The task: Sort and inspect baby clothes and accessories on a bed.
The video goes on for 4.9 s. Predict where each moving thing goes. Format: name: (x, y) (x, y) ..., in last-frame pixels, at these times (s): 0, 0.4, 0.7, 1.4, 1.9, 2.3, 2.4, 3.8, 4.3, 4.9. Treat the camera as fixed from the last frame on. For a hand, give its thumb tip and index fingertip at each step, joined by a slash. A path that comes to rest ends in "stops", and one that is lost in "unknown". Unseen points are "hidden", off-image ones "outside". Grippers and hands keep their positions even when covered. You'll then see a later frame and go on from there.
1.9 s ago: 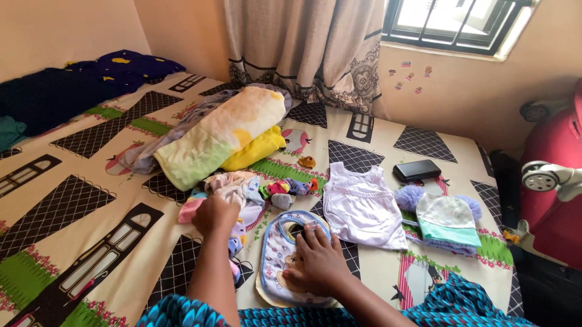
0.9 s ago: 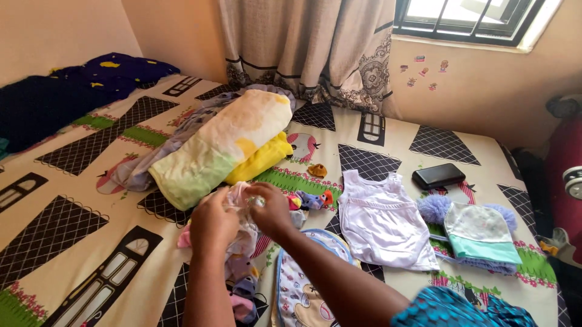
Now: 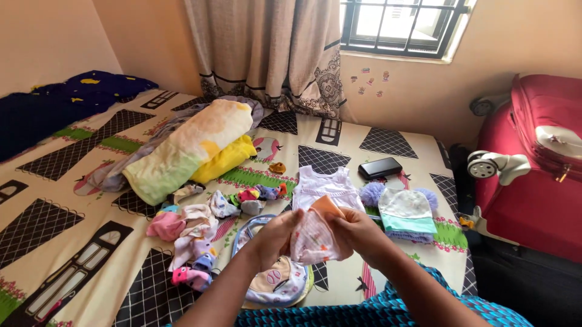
peach and white printed baby hat: (317, 234) (337, 239) (355, 257) (375, 233) (421, 228) (439, 205) (440, 207) (422, 201) (414, 197) (408, 208)
left hand: (302, 213)/(309, 221) (319, 215)/(322, 218) (339, 220)/(342, 224) (351, 211)/(361, 209) (393, 206)/(401, 213) (402, 185)/(402, 192) (403, 188)/(404, 194) (410, 201)/(403, 182) (406, 205)/(401, 189) (324, 209)/(313, 193)
right hand: (329, 215)/(320, 222) (344, 223)/(342, 218) (339, 236)/(338, 228) (364, 212)/(363, 216) (424, 194)/(419, 201) (442, 180)/(440, 185) (441, 182)/(439, 188) (422, 193)/(425, 179) (411, 194)/(415, 180) (399, 203)/(413, 184)

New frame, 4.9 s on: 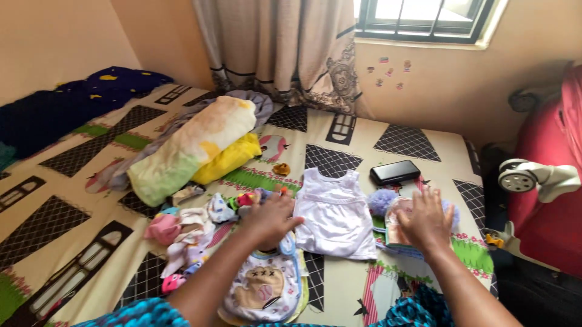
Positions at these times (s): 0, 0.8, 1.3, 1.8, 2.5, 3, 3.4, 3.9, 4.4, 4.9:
white washcloth with yellow print: (192, 232) (203, 226) (197, 201) (214, 203) (248, 210) (325, 285) (346, 243) (353, 302) (357, 274) (357, 274)
rainbow print washcloth: (193, 217) (197, 217) (193, 188) (206, 185) (173, 211) (180, 224) stops
white sleeveless baby romper: (335, 213) (335, 213) (335, 213) (335, 213) (335, 213) (335, 213) (335, 213) (335, 213) (321, 199) (323, 178)
left hand: (301, 220)/(293, 199) (184, 227)/(184, 228) (166, 189)/(169, 195) (177, 186)/(196, 186) (160, 204)/(141, 210) (294, 274)/(307, 261) (309, 241)/(299, 241) outside/(322, 318) (313, 219)/(310, 196) (321, 194)/(311, 173)
right hand: (398, 213)/(417, 191) (202, 257)/(194, 252) (203, 210)/(201, 214) (215, 197)/(217, 204) (246, 191)/(237, 185) (303, 243)/(292, 226) (394, 232)/(385, 225) (379, 297)/(379, 292) (323, 217)/(327, 198) (326, 193)/(329, 177)

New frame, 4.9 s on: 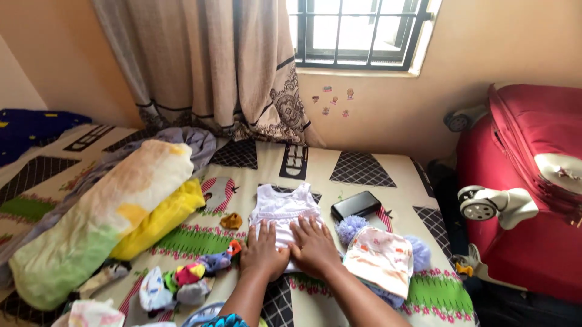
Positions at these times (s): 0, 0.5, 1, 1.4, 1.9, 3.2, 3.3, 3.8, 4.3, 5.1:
peach and white printed baby hat: (379, 259) (379, 259) (424, 264) (431, 275) stops
white sleeveless baby romper: (286, 223) (288, 222) (289, 236) stops
stack of hats with purple pom-poms: (379, 265) (379, 265) (421, 269) (429, 284) stops
left hand: (286, 247)/(271, 221) (284, 245)/(266, 223) outside/(329, 326) outside outside outside outside outside outside outside
right hand: (291, 244)/(293, 222) (302, 246)/(304, 224) (372, 265)/(363, 264) outside (370, 294)/(373, 293) outside/(372, 300) outside/(373, 309) outside outside outside/(348, 316)

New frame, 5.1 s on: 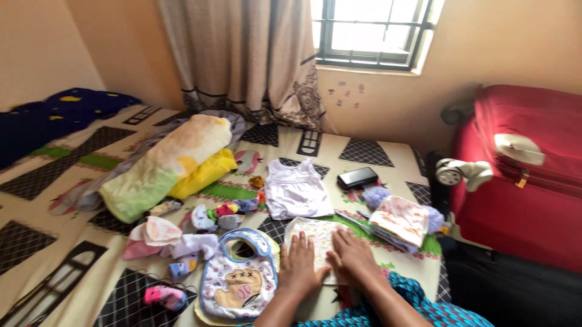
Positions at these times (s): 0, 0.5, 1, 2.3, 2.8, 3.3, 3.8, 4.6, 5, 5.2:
white washcloth with yellow print: (318, 247) (304, 251) (303, 242) (303, 242) (303, 242) (303, 242) (303, 242) hidden hidden hidden
rainbow print washcloth: (161, 231) (161, 231) (153, 228) (158, 227) (170, 215) (276, 230) (330, 274) (315, 253) (313, 244) (313, 246)
left hand: (329, 268)/(309, 236) (272, 262)/(264, 248) (153, 232)/(157, 230) (154, 235)/(145, 242) (119, 207)/(103, 217) (237, 223)/(240, 223) (295, 255)/(291, 249) (286, 217)/(284, 221) (285, 208)/(280, 216) (287, 211)/(281, 218)
right hand: (328, 251)/(332, 232) (311, 248)/(313, 230) (198, 240)/(199, 238) (157, 234)/(160, 231) (173, 188)/(178, 190) (265, 182)/(268, 178) (350, 230)/(344, 229) (344, 220)/(344, 227) (337, 213)/(340, 215) (335, 213)/(339, 215)

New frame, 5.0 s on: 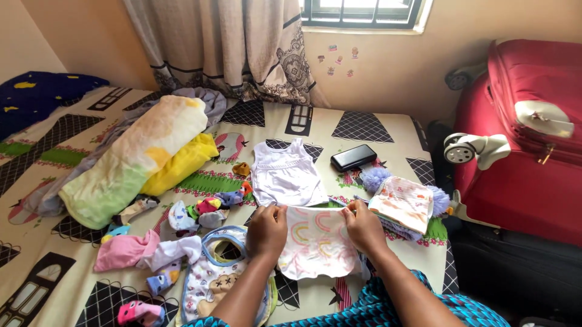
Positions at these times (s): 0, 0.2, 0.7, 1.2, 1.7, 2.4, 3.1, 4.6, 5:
rainbow print washcloth: (317, 242) (317, 243) (318, 244) (316, 246) (315, 255) stops
left hand: (283, 206)/(279, 215) (286, 208)/(280, 217) (308, 224)/(304, 218) (287, 262)/(282, 251) (305, 281)/(303, 279) (304, 278)/(300, 275) (304, 293)/(307, 277) (240, 325)/(249, 298) (157, 251)/(160, 239)
right hand: (345, 208)/(348, 210) (342, 208)/(347, 210) (325, 215)/(326, 209) (362, 242)/(363, 245) (354, 291)/(361, 286) (353, 297)/(351, 287) (358, 297)/(356, 284) (313, 308)/(319, 262) (214, 263)/(220, 260)

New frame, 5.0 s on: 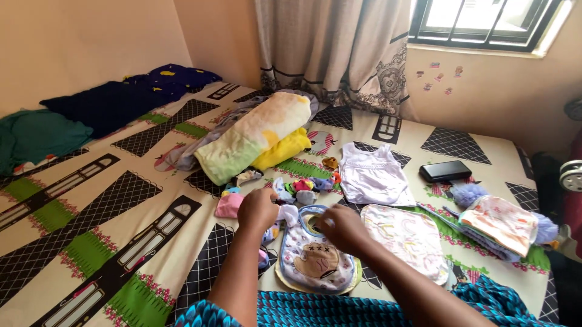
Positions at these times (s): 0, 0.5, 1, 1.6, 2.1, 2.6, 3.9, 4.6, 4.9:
plain white washcloth: (283, 214) (275, 204) (283, 211) (319, 227) (324, 219) (324, 214) (427, 243) (418, 269) (413, 266)
left hand: (273, 205)/(275, 197) (269, 205)/(273, 203) (281, 180)/(284, 179) (325, 201)/(310, 203) (310, 193)/(309, 198) (310, 194)/(313, 197) (399, 240)/(393, 235) (404, 239)/(387, 232) (393, 237)/(385, 237)
right hand: (320, 224)/(323, 223) (281, 204)/(279, 201) (282, 185)/(284, 180) (316, 224)/(318, 207) (326, 200)/(324, 199) (339, 192)/(336, 191) (460, 236)/(448, 233) (443, 245)/(448, 241) (435, 243)/(441, 244)

